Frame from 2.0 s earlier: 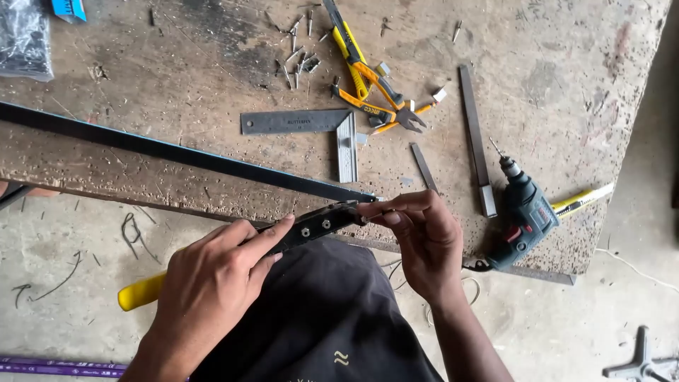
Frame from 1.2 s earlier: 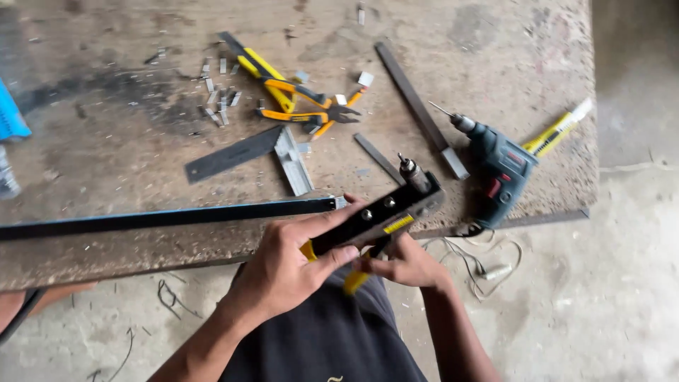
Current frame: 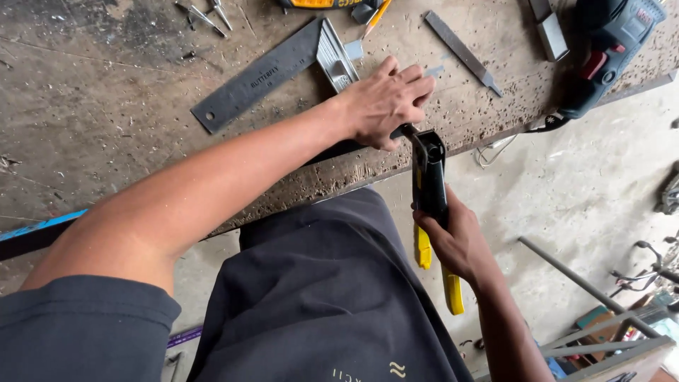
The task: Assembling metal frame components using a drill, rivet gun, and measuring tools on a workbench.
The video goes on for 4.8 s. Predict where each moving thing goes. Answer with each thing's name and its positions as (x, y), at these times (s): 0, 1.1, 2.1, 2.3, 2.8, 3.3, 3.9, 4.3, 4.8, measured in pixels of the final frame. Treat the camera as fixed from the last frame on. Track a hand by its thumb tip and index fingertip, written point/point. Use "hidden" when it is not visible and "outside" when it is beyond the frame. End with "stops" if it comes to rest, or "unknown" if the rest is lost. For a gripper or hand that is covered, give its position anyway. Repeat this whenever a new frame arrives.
rivet gun with yellow handles: (431, 202) (449, 192) (462, 191) (458, 188) (438, 184) (447, 188) (444, 178) (453, 201) (439, 164)
long black metal bar with blue film: (53, 230) (89, 206) (107, 204) (101, 205) (110, 206) (116, 211) (115, 216) (122, 216) (127, 210)
left hand: (397, 148)/(404, 117) (404, 149)/(403, 126) (399, 135)/(396, 129) (401, 130)/(397, 128) (407, 152)/(404, 115) (401, 147)/(407, 118) (397, 148)/(406, 118) (407, 152)/(411, 121) (401, 144)/(411, 113)
right hand: (421, 217)/(422, 207) (426, 206)/(468, 182) (447, 206)/(466, 189) (443, 207)/(454, 187) (416, 195)/(429, 207) (418, 204)/(438, 200) (419, 195)/(451, 209) (445, 192)/(454, 191) (426, 175)/(464, 197)

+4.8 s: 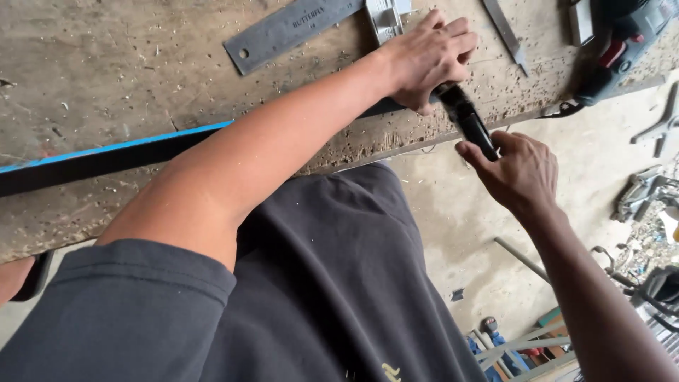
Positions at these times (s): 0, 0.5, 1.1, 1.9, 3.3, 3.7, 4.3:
rivet gun with yellow handles: (475, 133) (446, 241) (564, 174) (177, 63) hidden hidden hidden
long black metal bar with blue film: (143, 152) (119, 152) (412, 122) (215, 131) hidden hidden (178, 108)
left hand: (431, 115)/(445, 82) (425, 114)/(436, 82) (581, 117)/(545, 46) (195, 59)/(174, 65) unknown
right hand: (461, 143)/(497, 168) (447, 265)/(447, 259) (588, 224)/(592, 211) (452, 90)/(457, 76) outside/(400, 4) unknown

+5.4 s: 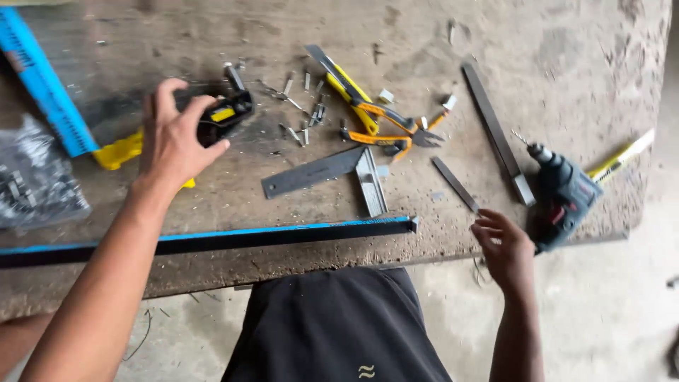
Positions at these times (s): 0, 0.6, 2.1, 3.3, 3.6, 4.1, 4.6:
rivet gun with yellow handles: (186, 133) (200, 161) (200, 161) hidden hidden hidden hidden
dark teal electric drill: (564, 193) (564, 193) (621, 221) (522, 329) stops
small aluminium angle bracket: hidden (366, 234) (464, 255) (438, 254) stops
left hand: (225, 143)/(209, 97) (367, 240)/(371, 220) (460, 255)/(467, 247) (435, 258)/(440, 236) (434, 258)/(441, 236) (435, 259)/(441, 235) (443, 243)/(446, 225)
right hand: (468, 228)/(474, 209) (372, 237)/(371, 232) (618, 258)/(613, 237) (554, 378)/(537, 317) outside/(531, 319) (554, 369)/(528, 313) (558, 367)/(524, 308)

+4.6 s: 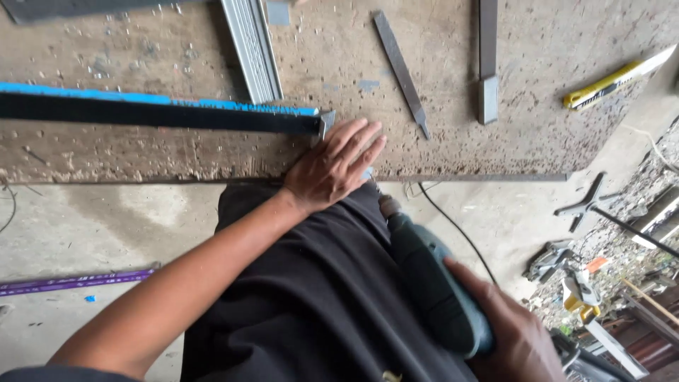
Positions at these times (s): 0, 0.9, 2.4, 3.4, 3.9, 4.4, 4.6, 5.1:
dark teal electric drill: (437, 289) (410, 239) (398, 265) (405, 300) (400, 296) (398, 295) (395, 296) (392, 294)
left hand: (374, 161)/(383, 137) (366, 149)/(378, 127) (364, 152)/(377, 130) (367, 155)/(380, 132) (362, 156)/(379, 132) stops
right hand: (466, 332)/(450, 261) (435, 337)/(442, 256) (462, 324)/(432, 259) (445, 339)/(441, 266) (453, 332)/(434, 264) (451, 335)/(431, 265) stops

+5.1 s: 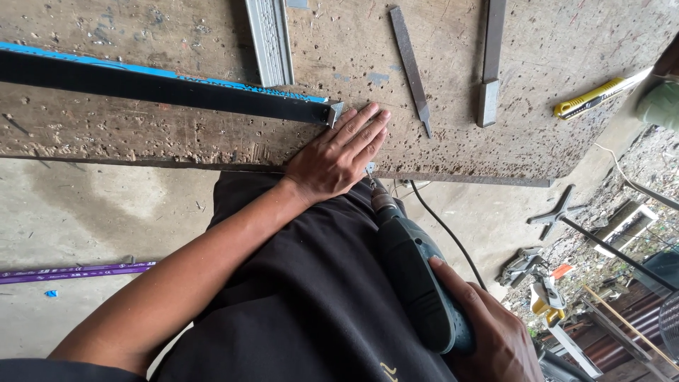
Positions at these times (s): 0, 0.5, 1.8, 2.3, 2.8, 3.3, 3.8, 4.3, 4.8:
dark teal electric drill: (422, 282) (421, 282) (423, 281) (425, 275) (419, 272) (420, 273) (424, 272) (422, 273) (417, 263)
right hand: (450, 328)/(434, 261) (442, 329)/(437, 262) (443, 327)/(439, 262) (454, 319)/(437, 254) (430, 333)/(430, 253) (451, 322)/(430, 249) (456, 322)/(431, 247) (462, 313)/(430, 249) (456, 309)/(426, 243)

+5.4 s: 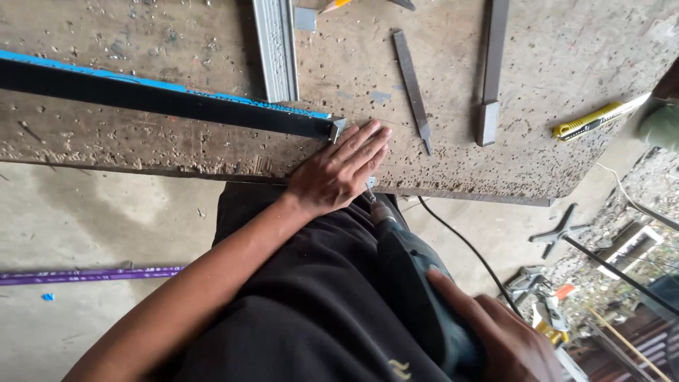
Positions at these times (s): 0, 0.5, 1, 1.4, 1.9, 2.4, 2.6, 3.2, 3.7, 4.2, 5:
long black metal bar with blue film: (170, 101) (170, 101) (170, 101) (170, 101) (170, 101) (170, 101) (170, 101) (170, 101) (66, 61) (149, 247) (97, 88)
dark teal electric drill: (422, 297) (599, 195) (557, 134) (560, 141) stops
small flat metal file: (412, 90) (412, 90) (412, 90) (414, 80) (261, 38) outside (323, 157) (496, 116) stops
small aluminium angle bracket: (370, 183) (404, 200) (342, 170) (273, 136) (236, 60) (298, 8) outside (414, 196) (392, 133) (476, 207) (385, 151)
left hand: (371, 164)/(390, 144) (412, 218)/(405, 198) unknown
right hand: (464, 347)/(444, 265) (592, 234)/(573, 204) (514, 190)/(558, 165) (426, 119)/(435, 99) (265, 209)/(259, 111) (327, 186)/(342, 85) (353, 252)/(368, 191) (396, 204)/(406, 173) (391, 141)/(398, 114) (469, 210)/(475, 209) (376, 153)/(402, 119)

